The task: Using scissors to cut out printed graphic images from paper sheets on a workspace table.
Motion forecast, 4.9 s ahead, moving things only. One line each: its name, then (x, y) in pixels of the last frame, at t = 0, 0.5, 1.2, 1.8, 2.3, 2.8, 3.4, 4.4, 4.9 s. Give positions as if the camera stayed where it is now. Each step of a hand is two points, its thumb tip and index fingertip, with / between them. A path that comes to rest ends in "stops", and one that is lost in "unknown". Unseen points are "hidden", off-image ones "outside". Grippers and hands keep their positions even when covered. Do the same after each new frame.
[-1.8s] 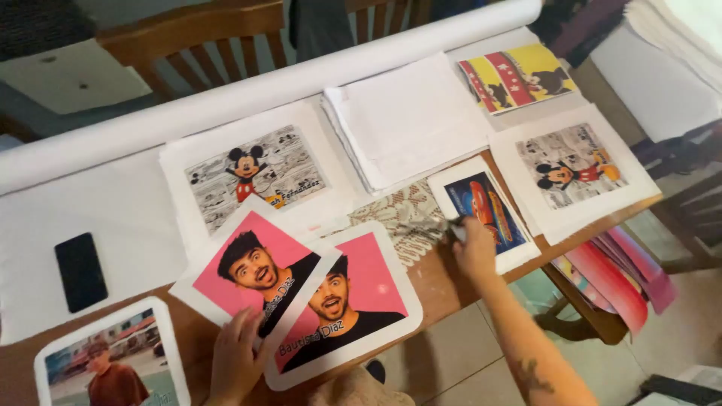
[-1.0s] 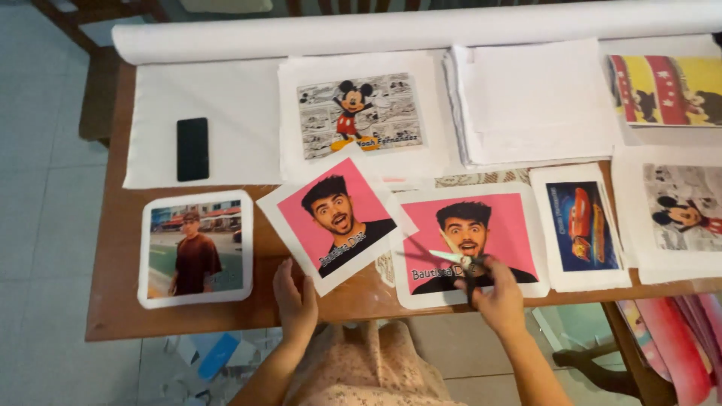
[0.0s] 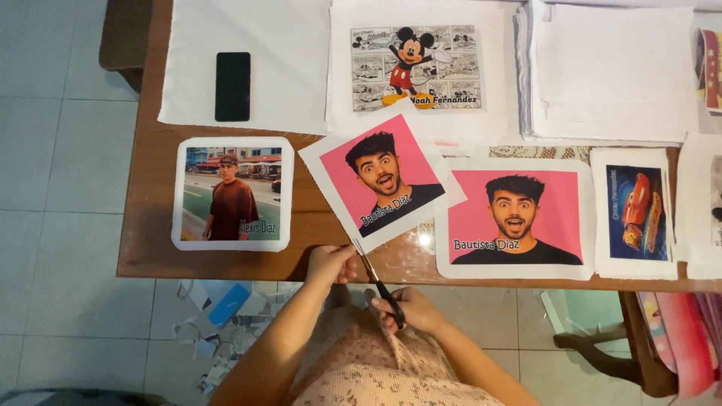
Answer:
black-handled scissors: (378, 285) (375, 285) (375, 286) (372, 279) (370, 275) (367, 271) (361, 263) (354, 251) (348, 243)
left hand: (356, 247)/(354, 255) (359, 253)/(352, 252) (359, 254)/(354, 252) (360, 256)/(357, 256) (361, 261)/(361, 262) (360, 269)/(362, 267) (361, 272)/(362, 272) (358, 270)/(357, 277) (351, 271)/(351, 279)
right hand: (371, 300)/(384, 317) (366, 303)/(379, 315) (363, 306)/(380, 319) (359, 296)/(375, 309) (354, 291)/(374, 303) (351, 288)/(374, 301) (366, 285)/(366, 291) (358, 274)/(360, 282) (352, 261)/(353, 272)

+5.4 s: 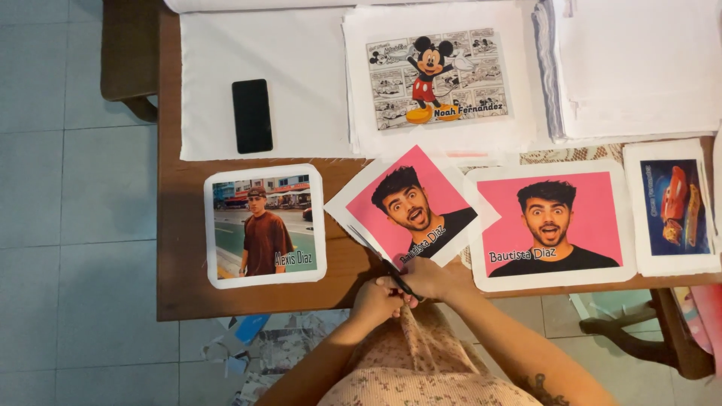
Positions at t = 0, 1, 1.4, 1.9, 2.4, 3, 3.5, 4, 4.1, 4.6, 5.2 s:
black-handled scissors: (385, 264) (372, 252) (365, 245) (357, 237) (350, 230) (363, 222) (392, 240) (406, 225) (405, 222) (444, 313) (423, 335)
square pink portrait print: (411, 209) (411, 208) (409, 207) (408, 209) (407, 209) (405, 210) (397, 230) (403, 229) (401, 227) (412, 226) (411, 221)
left hand: (404, 296)/(403, 302) (404, 296)/(399, 299) (401, 296)/(401, 300) (405, 296)/(405, 297) (406, 297)/(406, 297) (379, 321)/(370, 337) (297, 346)/(300, 345) (381, 305)/(370, 278) (385, 308)/(381, 285) (372, 275)/(364, 267) (369, 289)/(374, 295)
right hand: (394, 286)/(396, 294) (380, 266)/(386, 272) (367, 268)/(374, 275) (348, 258)/(372, 262) (346, 254)/(369, 257) (352, 242)/(382, 245) (434, 239)/(418, 224) (431, 236)/(434, 226) (432, 228)/(433, 216) (447, 344)/(463, 343) (418, 356)/(440, 374)

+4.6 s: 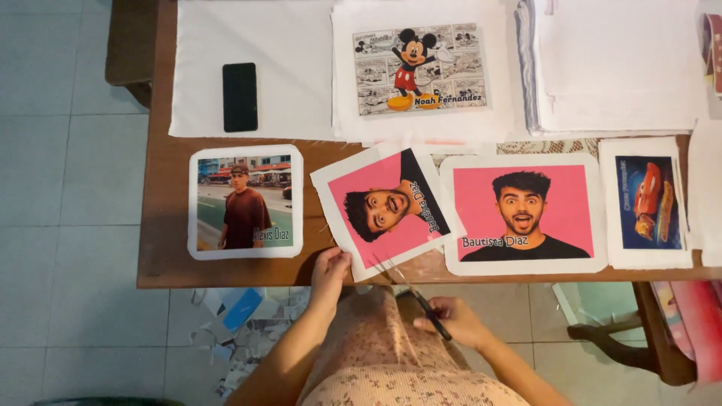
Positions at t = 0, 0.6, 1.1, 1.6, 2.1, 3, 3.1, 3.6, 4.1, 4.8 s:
black-handled scissors: (414, 294) (392, 315) (372, 320) (377, 323) (369, 313) (369, 312) (369, 311) (367, 304) (363, 297) (359, 291)
left hand: (346, 255)/(341, 249) (343, 269)/(348, 275) (338, 265)/(342, 270) (354, 273)/(347, 274) (350, 276)/(350, 278) (353, 277)/(352, 279) (353, 278)/(352, 280) (353, 282)/(353, 284) stops
right hand: (415, 324)/(431, 325) (385, 335)/(406, 353) (362, 337)/(379, 352) (365, 341)/(380, 350) (354, 330)/(372, 342) (358, 332)/(378, 346) (354, 329)/(374, 343) (351, 324)/(370, 337) (348, 317)/(368, 331) (344, 311)/(360, 321)

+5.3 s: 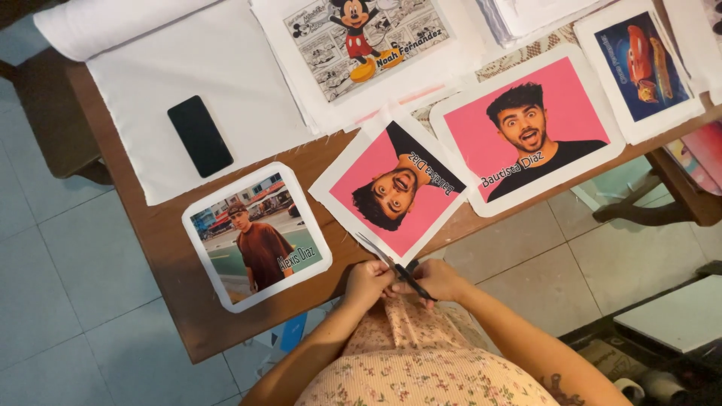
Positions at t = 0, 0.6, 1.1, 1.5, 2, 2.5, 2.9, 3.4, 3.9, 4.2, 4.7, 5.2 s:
black-handled scissors: (398, 268) (391, 264) (385, 259) (380, 256) (373, 252) (365, 247) (362, 245) (357, 243) (349, 240) (346, 238) (339, 234) (329, 233)
square pink portrait print: (397, 188) (396, 191) (396, 191) (394, 191) (394, 193) (393, 194) (391, 196) (390, 196) (388, 198) stops
left hand: (393, 275)/(396, 276) (395, 273)/(396, 276) (388, 278)/(392, 282) (388, 282)/(390, 285) (390, 285)/(391, 291) (391, 283)/(395, 291) (396, 279)/(396, 284) (398, 279)/(392, 286) (397, 284)/(389, 289) (397, 284)/(393, 288) stops
right hand: (405, 290)/(411, 300) (404, 285)/(405, 292) (395, 280)/(398, 289) (386, 279)/(391, 286) (382, 274)/(387, 282) (372, 273)/(379, 279) (372, 266)/(382, 274) (369, 263)/(377, 267) (351, 261)/(370, 263) (351, 258)/(371, 260) (349, 252)/(358, 254) (339, 252)/(345, 255)

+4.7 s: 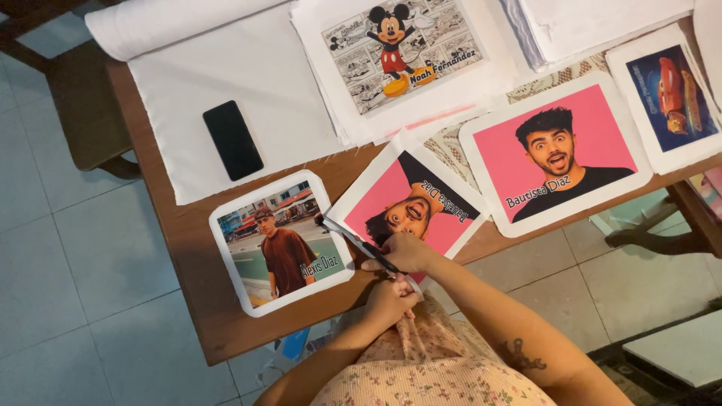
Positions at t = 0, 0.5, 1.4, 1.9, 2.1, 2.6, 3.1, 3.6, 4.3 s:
black-handled scissors: (364, 246) (357, 244) (392, 194) (463, 294) (463, 309) (439, 317) (428, 314) (428, 315) (436, 315)
left hand: (419, 299)/(419, 300) (420, 301)/(419, 302) (297, 375)/(299, 381) (367, 288)/(369, 277) (385, 279)/(382, 268) (382, 279)/(384, 277) (397, 281)/(393, 281) (400, 285)/(396, 281) (404, 287)/(401, 284)
right hand: (374, 264)/(382, 266) (366, 263)/(371, 267) (426, 210)/(419, 193) (460, 317)/(476, 325) (462, 331)/(477, 342) (436, 337)/(453, 345) (420, 334)/(434, 339) (421, 335)/(438, 339) (428, 338)/(448, 342)

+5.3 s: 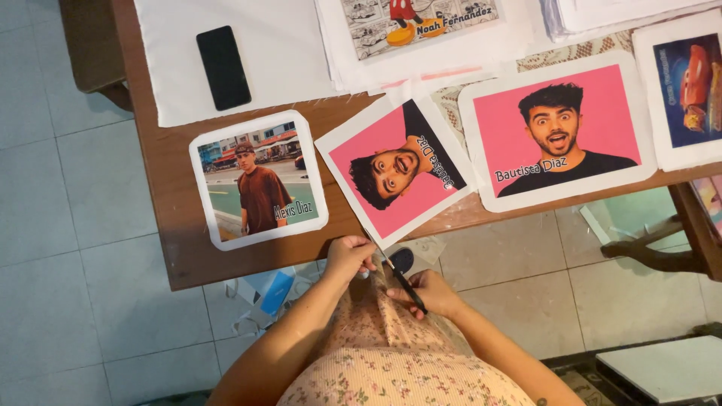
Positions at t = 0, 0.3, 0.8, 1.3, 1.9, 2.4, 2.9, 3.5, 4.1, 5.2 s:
black-handled scissors: (400, 277) (397, 274) (394, 271) (391, 268) (387, 264) (382, 259) (378, 254) (375, 250) (371, 248) (383, 237)
square pink portrait print: (397, 169) (398, 169) (397, 172) (396, 174) (396, 179) (396, 181) stops
left hand: (374, 250)/(375, 246) (374, 252)/(376, 249) (374, 254)/(377, 252) (376, 257)/(378, 255) (379, 258)/(376, 258) (383, 264)/(376, 263) (378, 264)/(370, 266) (375, 268)/(369, 268) (374, 266)/(369, 270) (348, 284)/(344, 280)
right hand: (385, 297)/(405, 304) (382, 293)/(401, 300) (379, 291)/(401, 297) (379, 287)/(401, 293) (374, 285)/(395, 289) (367, 281)/(390, 285) (367, 277)/(389, 280) (369, 275)/(386, 277) (370, 270)/(379, 272) (381, 257)/(391, 256)

